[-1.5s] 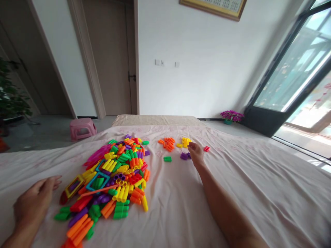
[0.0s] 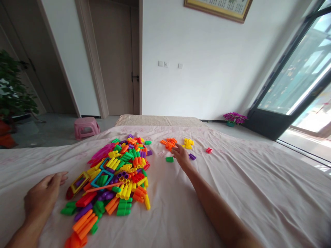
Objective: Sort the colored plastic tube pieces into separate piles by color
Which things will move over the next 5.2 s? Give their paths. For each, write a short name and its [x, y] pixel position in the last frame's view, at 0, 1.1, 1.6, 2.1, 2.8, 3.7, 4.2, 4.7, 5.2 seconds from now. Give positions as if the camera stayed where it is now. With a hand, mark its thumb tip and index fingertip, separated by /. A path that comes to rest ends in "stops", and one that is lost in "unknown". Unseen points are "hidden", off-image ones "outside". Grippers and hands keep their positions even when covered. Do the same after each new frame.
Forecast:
green tube piece: hidden [155, 171] [167, 164] stops
yellow tube piece: hidden [149, 167] [149, 167] [150, 168] [164, 152] [187, 143] hidden hidden hidden
orange double tube piece: hidden [145, 165] [145, 165] [145, 165] [145, 165] [145, 165] [150, 167] [159, 159] [171, 147]
right hand: [172, 150]/[173, 145] [156, 173]/[154, 171] [169, 162]/[166, 160] [149, 172]/[148, 165] [166, 155]/[166, 156] [188, 149]/[187, 144] [149, 174]/[146, 163] [159, 161]/[159, 159] [172, 150]/[173, 145]

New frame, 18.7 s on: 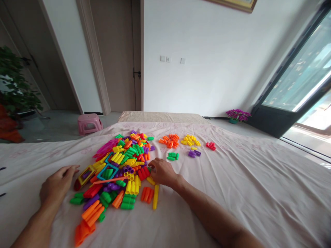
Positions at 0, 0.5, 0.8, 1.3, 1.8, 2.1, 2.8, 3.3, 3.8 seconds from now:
green double tube piece: [150, 169] [151, 164] [155, 158] [149, 162] [154, 155] [171, 152] [173, 153] stops
yellow double tube piece: [151, 180] [150, 174] [147, 165] [141, 169] [137, 174] [144, 181] [143, 182] [173, 144] [192, 143]
right hand: [153, 173]/[148, 168] [151, 170]/[150, 163] [152, 162]/[154, 160] [147, 167]/[150, 161] [153, 156]/[153, 156] [171, 149]/[171, 154] [146, 188]/[143, 181] [173, 146]/[175, 147] [193, 143]/[196, 140]

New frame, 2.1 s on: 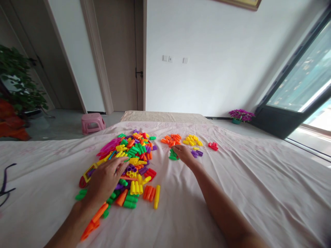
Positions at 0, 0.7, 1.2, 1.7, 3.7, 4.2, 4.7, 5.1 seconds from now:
yellow double tube piece: [146, 180] [146, 180] [176, 143] [194, 143] hidden hidden hidden hidden
long yellow tube piece: [157, 198] [157, 198] [157, 198] [157, 198] [170, 151] [199, 141] hidden hidden
left hand: [126, 163]/[128, 160] [88, 164]/[88, 166] stops
right hand: [173, 148]/[173, 154] [149, 186]/[145, 179] [175, 145]/[177, 147] [195, 143]/[198, 140] [170, 154]/[167, 152] [195, 144]/[197, 136] unknown

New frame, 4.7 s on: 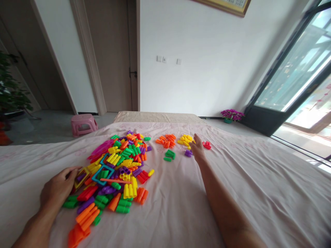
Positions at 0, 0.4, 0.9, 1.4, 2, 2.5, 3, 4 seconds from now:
short yellow tube piece: [151, 173] [151, 173] [170, 146] [188, 142] hidden hidden hidden hidden
red triple tube piece: [143, 176] [143, 176] [143, 176] [143, 176] [143, 177] [153, 172] [208, 148] [211, 153]
orange triple tube piece: [141, 196] [141, 196] [141, 196] [141, 196] [141, 196] [141, 196] [141, 196] [147, 190]

